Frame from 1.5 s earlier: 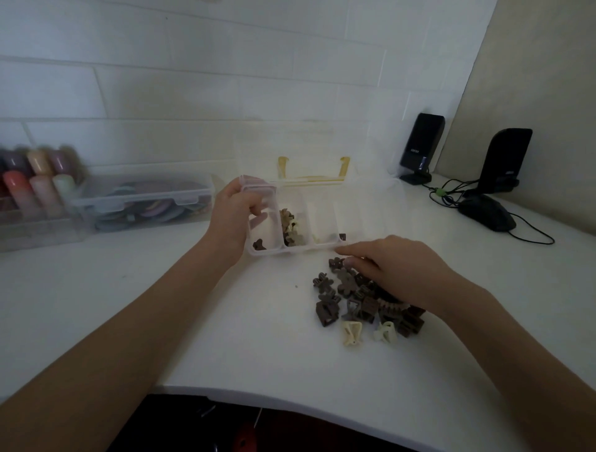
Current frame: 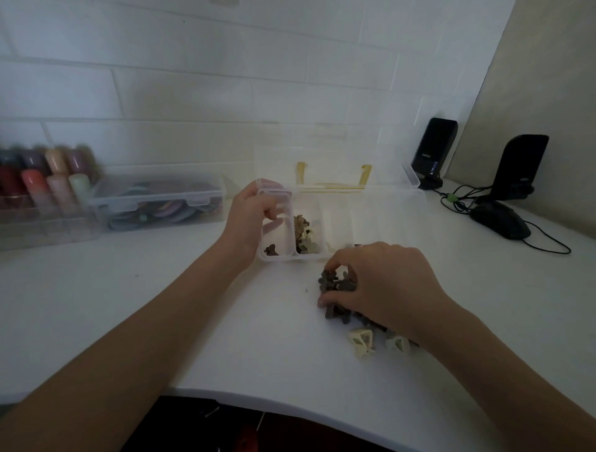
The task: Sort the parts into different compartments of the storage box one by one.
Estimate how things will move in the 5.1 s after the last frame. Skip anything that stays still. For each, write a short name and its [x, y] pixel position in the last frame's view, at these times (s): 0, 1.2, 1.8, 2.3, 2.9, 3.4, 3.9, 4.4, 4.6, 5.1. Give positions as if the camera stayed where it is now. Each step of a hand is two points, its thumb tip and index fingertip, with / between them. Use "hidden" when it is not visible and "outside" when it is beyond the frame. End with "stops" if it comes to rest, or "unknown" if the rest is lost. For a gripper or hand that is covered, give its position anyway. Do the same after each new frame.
brown flower hair clip: [327, 281] [300, 211] hidden hidden hidden hidden hidden hidden hidden hidden
brown flower hair clip: [338, 300] [338, 300] [327, 280] [320, 220] [313, 215] stops
grey-beige flower hair clip: [350, 285] [350, 285] [350, 285] [350, 285] [350, 285] [348, 283] [351, 242] [341, 237] [313, 234] [307, 231]
left hand: [283, 215]/[286, 194] [281, 218]/[285, 197] [277, 220]/[284, 197] stops
right hand: [307, 294]/[319, 261] [321, 204]/[320, 206] [326, 270]/[310, 256] [325, 226]/[322, 211] [318, 216]/[309, 205] [346, 281]/[330, 262] [352, 253]/[356, 244] [341, 248]/[350, 239] [314, 233]/[314, 225] [326, 244]/[328, 240]

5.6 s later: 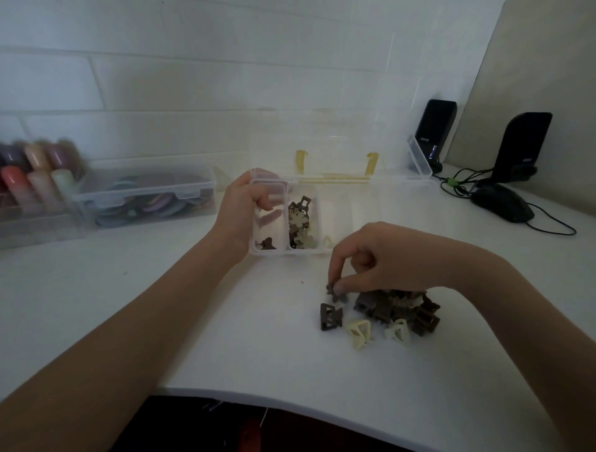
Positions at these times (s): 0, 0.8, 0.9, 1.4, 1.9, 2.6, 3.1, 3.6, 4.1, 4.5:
dark grey flower hair clip: [337, 293] [304, 228] [307, 220] [305, 197] [290, 205] stops
dark brown rectangular hair clip: [331, 316] [331, 316] [331, 316] [331, 316] [331, 316] [331, 316] [311, 255] [349, 196] [345, 203] [346, 240]
left hand: [267, 213]/[279, 186] [272, 214]/[282, 186] [273, 215]/[284, 187] [273, 214]/[285, 188] [274, 214]/[285, 189] [275, 214]/[285, 188] [273, 214]/[285, 189] [259, 217]/[278, 185] [255, 221]/[269, 185] [255, 214]/[269, 184]
right hand: [327, 289]/[332, 288] [306, 231]/[316, 233] [314, 227]/[323, 228] [314, 198]/[318, 207] [310, 213]/[317, 218] [301, 265]/[314, 257] [298, 273]/[316, 256] [346, 208]/[339, 187] [347, 205]/[354, 204] [347, 223]/[375, 245]

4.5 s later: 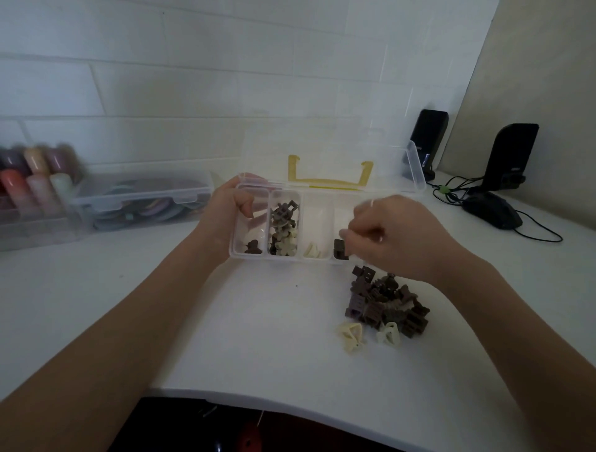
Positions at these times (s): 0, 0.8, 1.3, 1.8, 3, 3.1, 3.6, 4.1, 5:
dark brown rectangular hair clip: [340, 245] [344, 223] [344, 240] stops
taupe rectangular hair clip: [356, 307] [356, 307] [356, 307] [356, 307] [353, 201] [359, 197] [344, 217] [345, 222] [349, 226]
right hand: [341, 229]/[368, 250] [356, 226]/[330, 205] [356, 235]/[328, 244] [362, 228]/[341, 245] [350, 209]/[356, 194] [357, 202]/[363, 195] [353, 221]/[349, 223] [353, 218]/[342, 221] [355, 270]/[355, 263]

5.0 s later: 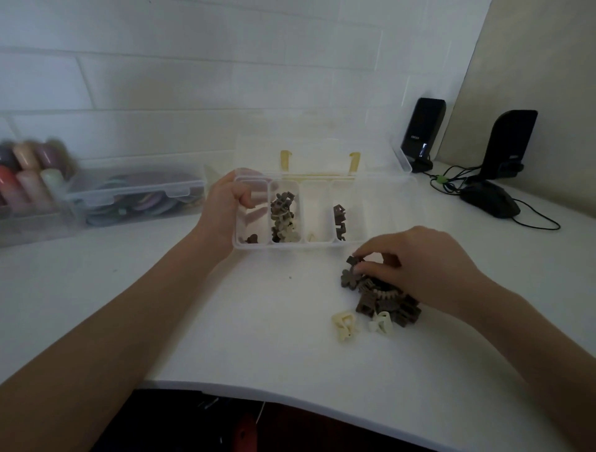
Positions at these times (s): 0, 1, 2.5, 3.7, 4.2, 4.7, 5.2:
dark brown rectangular hair clip: [355, 261] [349, 215] [342, 224] stops
brown flower hair clip: [350, 279] [350, 279] [339, 250] [285, 205] [292, 208] stops
right hand: [348, 261]/[349, 253] [343, 222]/[358, 220] [343, 241]/[343, 249] [304, 194]/[290, 190] [309, 209]/[284, 165] [320, 196]/[291, 196] [385, 266]/[370, 262]

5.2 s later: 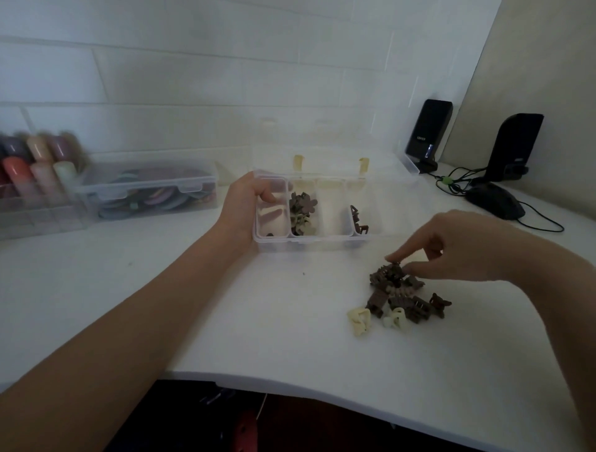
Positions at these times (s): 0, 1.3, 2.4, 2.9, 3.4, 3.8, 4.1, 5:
small taupe claw clip: [395, 273] [349, 234] [284, 240] [285, 236] [285, 236] [285, 236] [285, 236] hidden
small taupe claw clip: hidden [393, 277] [393, 277] [393, 277] [388, 257] [371, 236] [357, 222] [282, 237]
left hand: [271, 204]/[284, 188] [273, 205]/[282, 183] [281, 194]/[291, 179] [278, 190]/[285, 182] [276, 191]/[283, 183] [279, 192]/[285, 182] stops
right hand: [398, 264]/[382, 259] [354, 241]/[360, 236] [299, 224]/[269, 226] [401, 255]/[383, 255] [384, 255]/[385, 254] [371, 225]/[378, 233] [358, 213]/[362, 217] [289, 195]/[282, 198]

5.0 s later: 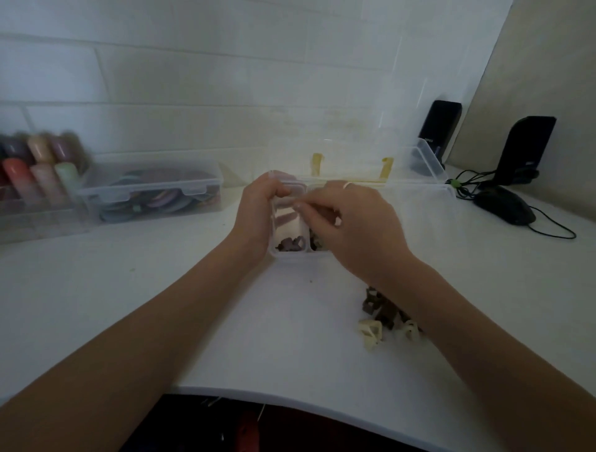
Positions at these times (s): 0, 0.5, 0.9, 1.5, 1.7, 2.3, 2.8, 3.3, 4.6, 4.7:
clear compartment storage box with yellow handle: [355, 213] [354, 212] [353, 214] [352, 214] [350, 214] [349, 214] [349, 215] [349, 214] [342, 216] [342, 215]
small brown claw clip: [372, 294] [372, 294] [380, 273] [427, 208] [422, 214] [411, 233] [402, 249] stops
dark brown looped claw clip: hidden [386, 294] [386, 294] [386, 294] [386, 294] [386, 294] [386, 294] [389, 269] [429, 248] [432, 246]
left hand: [290, 195]/[297, 187] [288, 196]/[296, 188] [290, 196]/[296, 188] [286, 194]/[294, 187] [278, 203]/[288, 186] [275, 203]/[288, 186] [279, 201]/[289, 185] [280, 200]/[289, 185] [276, 196]/[284, 185] [275, 199]/[283, 183]
right hand: [297, 201]/[290, 204] [393, 277]/[368, 259] [381, 275]/[371, 268] [420, 213]/[437, 209] [421, 214]/[426, 209] [392, 256]/[391, 249] [390, 284]/[369, 279] [385, 277]/[390, 265] [374, 274]/[354, 259] [380, 294]/[345, 275]

